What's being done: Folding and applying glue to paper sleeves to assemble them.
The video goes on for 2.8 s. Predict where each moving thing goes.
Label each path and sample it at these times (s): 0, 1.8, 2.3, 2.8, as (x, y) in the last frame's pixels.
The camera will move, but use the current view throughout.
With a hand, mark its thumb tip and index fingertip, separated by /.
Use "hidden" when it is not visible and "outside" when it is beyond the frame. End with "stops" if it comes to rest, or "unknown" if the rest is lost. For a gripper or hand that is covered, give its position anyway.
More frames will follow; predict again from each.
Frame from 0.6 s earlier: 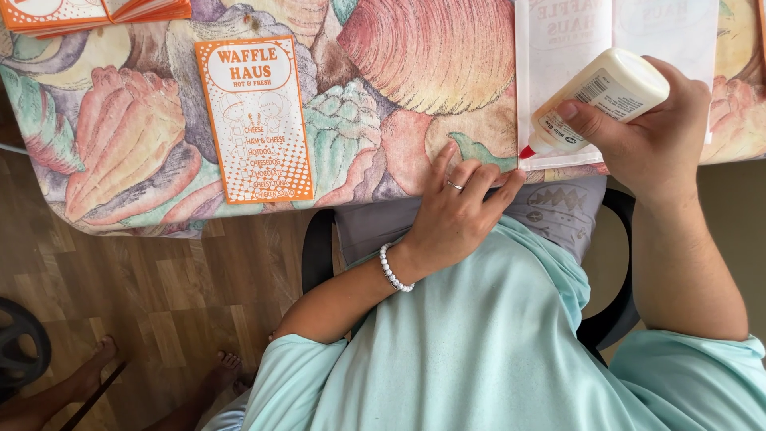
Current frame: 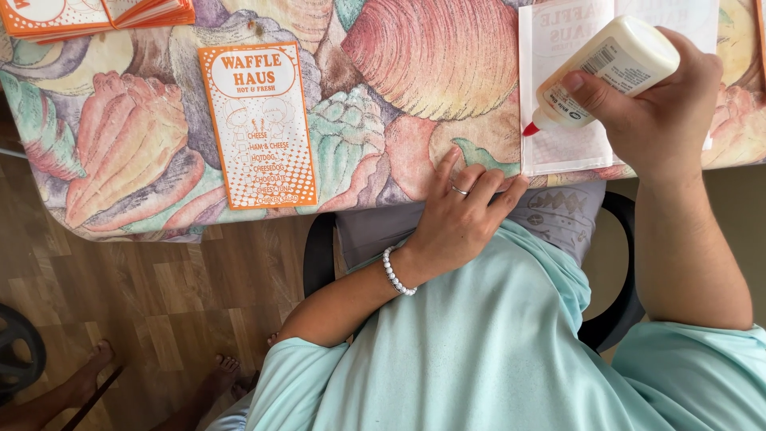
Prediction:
white glue bottle with red tip: (608, 72) hidden hidden outside
left hand: (498, 194)/(521, 178) (505, 187)/(513, 180) (510, 206)/(519, 182) (722, 32)/(611, 21)

